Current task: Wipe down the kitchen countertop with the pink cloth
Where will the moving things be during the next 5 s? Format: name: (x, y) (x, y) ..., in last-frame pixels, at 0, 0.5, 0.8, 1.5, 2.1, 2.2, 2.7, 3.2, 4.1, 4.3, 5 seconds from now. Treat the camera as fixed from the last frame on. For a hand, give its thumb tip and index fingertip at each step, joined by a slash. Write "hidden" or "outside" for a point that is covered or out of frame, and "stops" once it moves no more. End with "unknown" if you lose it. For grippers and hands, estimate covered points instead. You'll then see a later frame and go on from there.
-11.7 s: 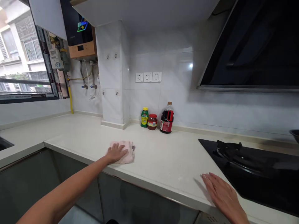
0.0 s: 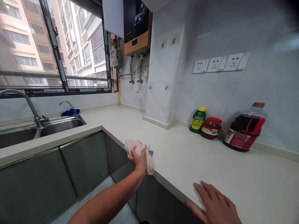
pink cloth: (140, 154) (182, 188) (173, 182) (170, 176) outside outside (207, 193) outside (186, 164) (200, 187) outside
left hand: (143, 150)/(135, 147) (195, 197)/(175, 177) unknown
right hand: (191, 202)/(194, 187) (204, 199)/(199, 182) (180, 200)/(179, 179) (166, 180)/(164, 166) outside outside (195, 187)/(194, 172) outside (179, 171)/(180, 157) (198, 198)/(193, 177) outside

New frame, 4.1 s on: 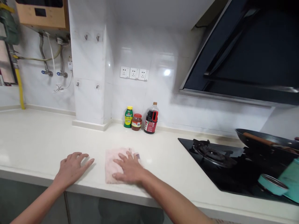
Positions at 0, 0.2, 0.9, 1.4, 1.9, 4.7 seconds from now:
pink cloth: (119, 165) (130, 181) (184, 169) (156, 141) (96, 152) (117, 188)
right hand: (113, 176)/(115, 160) (129, 194)/(125, 174) (180, 177)/(181, 165) (146, 139)/(152, 138) (86, 160)/(88, 151) (113, 214)/(114, 183)

